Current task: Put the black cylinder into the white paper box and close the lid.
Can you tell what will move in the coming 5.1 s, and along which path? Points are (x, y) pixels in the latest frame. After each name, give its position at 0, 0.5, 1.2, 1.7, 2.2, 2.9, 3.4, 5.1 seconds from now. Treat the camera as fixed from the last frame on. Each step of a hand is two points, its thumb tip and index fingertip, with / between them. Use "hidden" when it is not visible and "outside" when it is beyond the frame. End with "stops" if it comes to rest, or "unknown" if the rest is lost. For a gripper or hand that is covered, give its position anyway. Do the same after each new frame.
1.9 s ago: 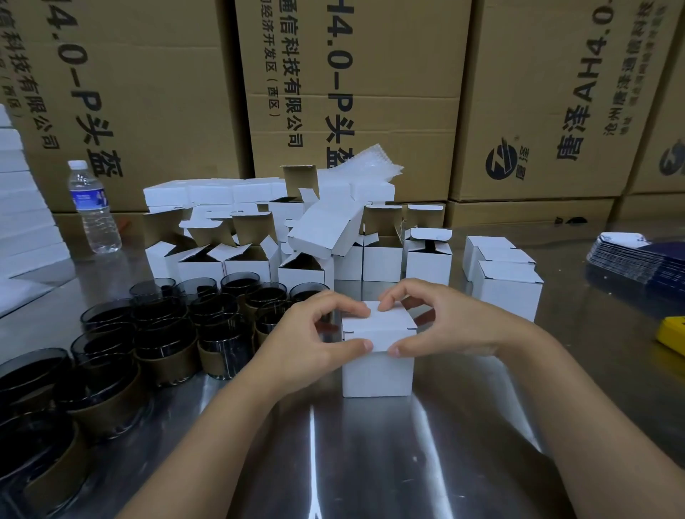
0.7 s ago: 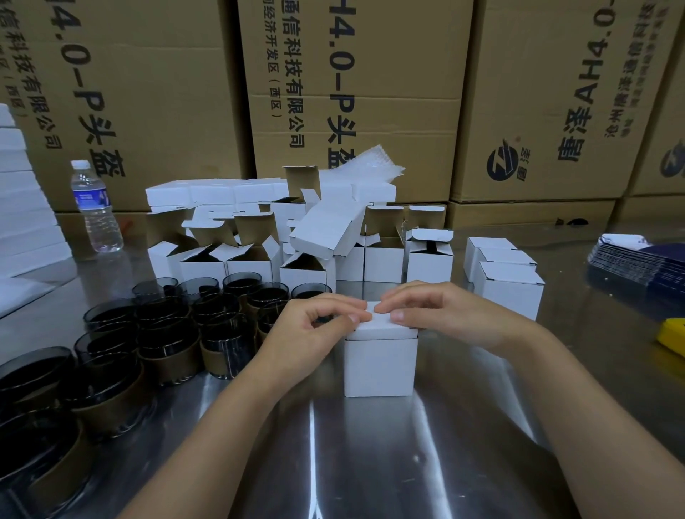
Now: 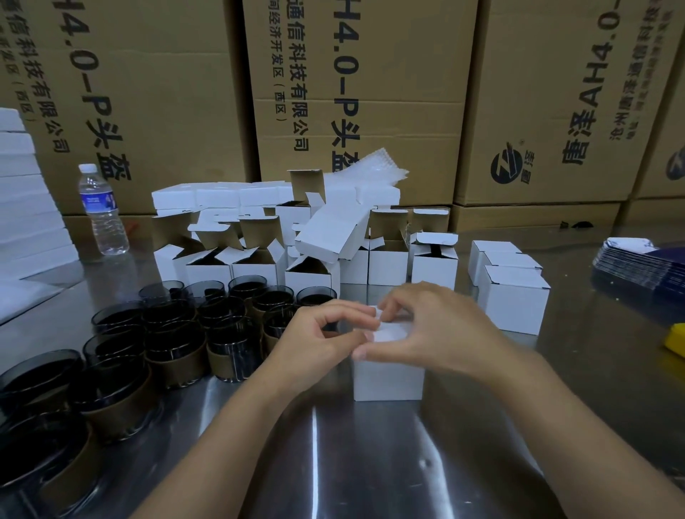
white paper box: (389, 362) (481, 340) (528, 325) stops
white paper box: (433, 265) (433, 265) (433, 265) (420, 279) (364, 332) (364, 347) (371, 352) (388, 358)
left hand: (368, 336)/(382, 329) (355, 314)/(372, 306) (368, 343)/(383, 337) (368, 342)/(382, 335) (373, 342)/(372, 279) (385, 334)/(367, 294) (350, 324)/(365, 287) (400, 370)/(353, 285)
right hand: (354, 352)/(384, 326) (454, 311)/(490, 298) (405, 294)/(415, 260) (426, 276)/(422, 264) (374, 325)/(372, 320) (385, 324)/(352, 313) (404, 292)/(378, 281) (405, 346)/(388, 323)

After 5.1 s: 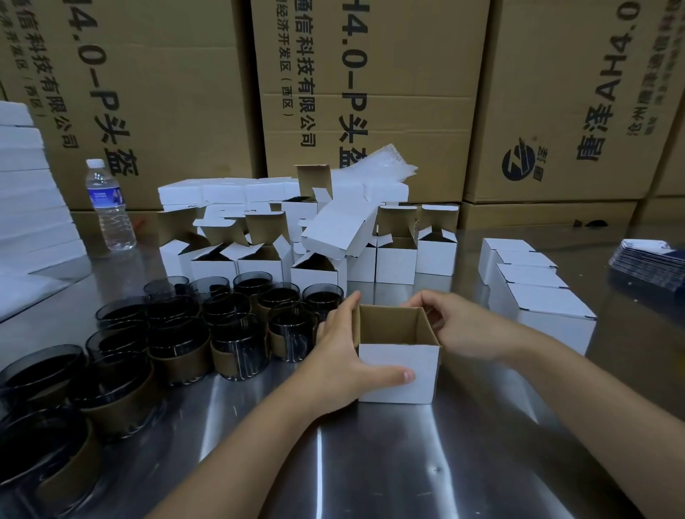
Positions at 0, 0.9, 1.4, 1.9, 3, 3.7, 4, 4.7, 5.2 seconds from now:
white paper box: (397, 358) hidden hidden (399, 363) (398, 363) (392, 357) (383, 346) (386, 350) (388, 349)
black glass cylinder with brown sleeve: (41, 464) (41, 464) (157, 377) (290, 278) (389, 314) (374, 332) (371, 317) (387, 326) (387, 326)

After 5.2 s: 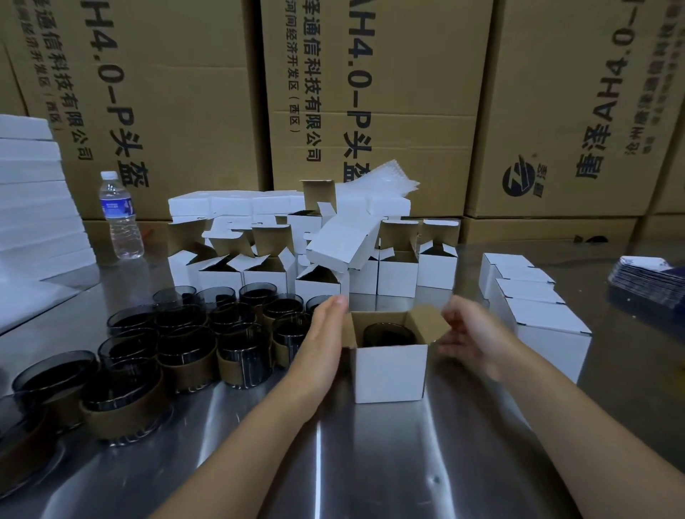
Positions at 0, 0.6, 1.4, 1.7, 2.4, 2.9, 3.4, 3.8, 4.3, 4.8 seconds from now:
left hand: (343, 293)/(349, 296) (333, 338)/(360, 312) (361, 324)/(357, 311) (368, 328)/(386, 325) (370, 330)/(376, 308) (372, 328)/(374, 306) (370, 324)/(374, 311) (370, 328)/(375, 316) (374, 337)/(376, 317) (357, 325)/(376, 316)
right hand: (441, 315)/(437, 322) (425, 315)/(410, 323) (411, 327)/(399, 329) (408, 326)/(395, 331) (408, 324)/(391, 312) (412, 325)/(395, 309) (418, 326)/(403, 318) (407, 320)/(400, 318) (414, 296)/(408, 299) (425, 306)/(425, 313)

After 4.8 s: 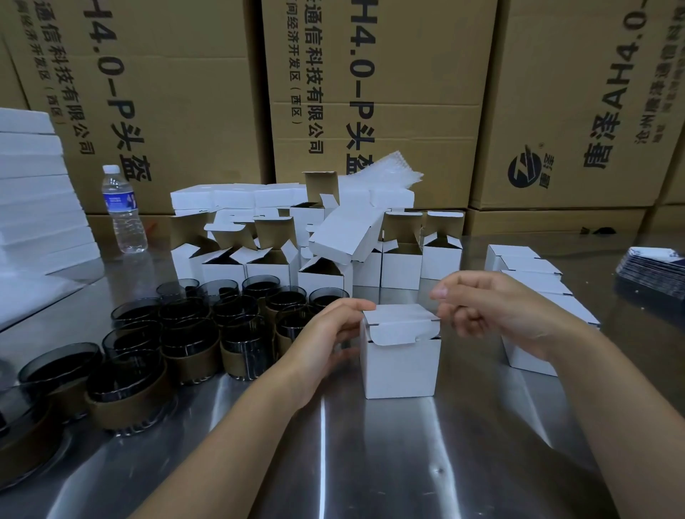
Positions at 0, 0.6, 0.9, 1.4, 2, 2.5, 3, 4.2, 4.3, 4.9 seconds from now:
white paper box: (400, 354) (396, 358) (395, 353) (387, 345) stops
left hand: (360, 317)/(379, 308) (374, 327)/(380, 312) (374, 323)/(395, 324) (387, 342)/(390, 315) (386, 326)/(388, 300) (379, 323)/(389, 300) (360, 310)/(388, 308) (369, 312)/(389, 303) (363, 308)/(389, 304) (361, 318)/(388, 317)
right hand: (429, 297)/(430, 304) (416, 347)/(413, 327) (414, 331)/(402, 321) (392, 351)/(388, 306) (395, 329)/(384, 303) (398, 330)/(385, 302) (403, 312)/(387, 312) (414, 312)/(434, 338) (409, 315)/(436, 337) (395, 323)/(384, 325)

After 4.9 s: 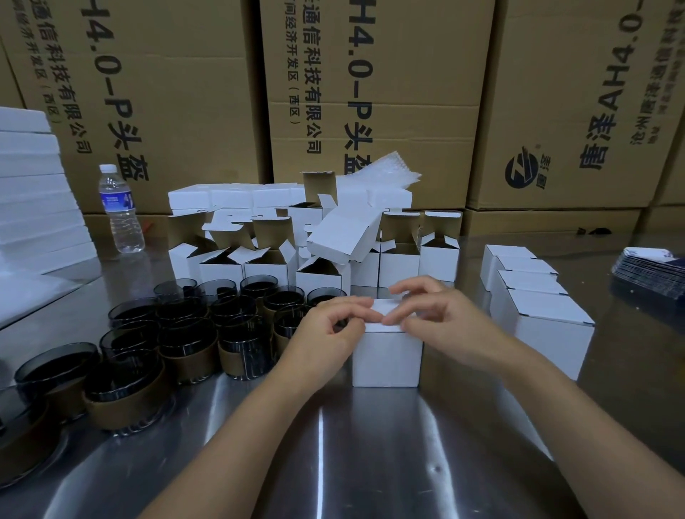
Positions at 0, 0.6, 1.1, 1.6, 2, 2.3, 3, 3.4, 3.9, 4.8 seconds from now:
white paper box: (386, 347) (429, 320) (459, 290) (471, 288) stops
white paper box: (439, 257) (439, 257) (439, 257) (427, 249) (429, 239) (444, 214) (374, 315) (372, 331) (382, 336) (401, 341)
left hand: (359, 317)/(385, 316) (376, 323)/(373, 303) (387, 342)/(383, 315) (395, 355)/(397, 323) (399, 355)/(401, 323) (393, 353)/(397, 324) (386, 322)/(381, 268) (380, 320)/(392, 290) (371, 312)/(363, 302) (380, 315)/(352, 286)
right hand: (392, 323)/(381, 324) (411, 309)/(428, 289) (454, 287)/(458, 266) (425, 254)/(431, 241) (428, 260)/(436, 255) (431, 228)/(446, 222) (396, 320)/(390, 324) (398, 321)/(377, 315) (409, 306)/(385, 283) (427, 295)/(411, 268)

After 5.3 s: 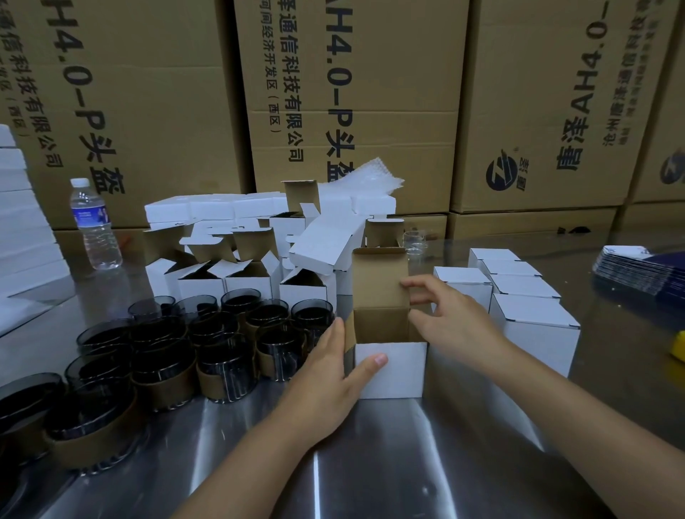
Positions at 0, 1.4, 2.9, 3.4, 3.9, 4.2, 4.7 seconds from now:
white paper box: (387, 356) (382, 361) (385, 370) (385, 373) (386, 376) (381, 366) (381, 368)
black glass cylinder with brown sleeve: (280, 352) (280, 352) (280, 352) (275, 359) (345, 285) (371, 287) (401, 285)
left hand: (381, 354)/(337, 306) (340, 323)/(366, 330) (407, 391)/(369, 321) unknown
right hand: (408, 308)/(396, 280) (387, 317)/(391, 291) (359, 283)/(348, 278) (276, 342)/(278, 341) (352, 309)/(353, 302) (382, 287)/(385, 295) (415, 250)/(394, 266)

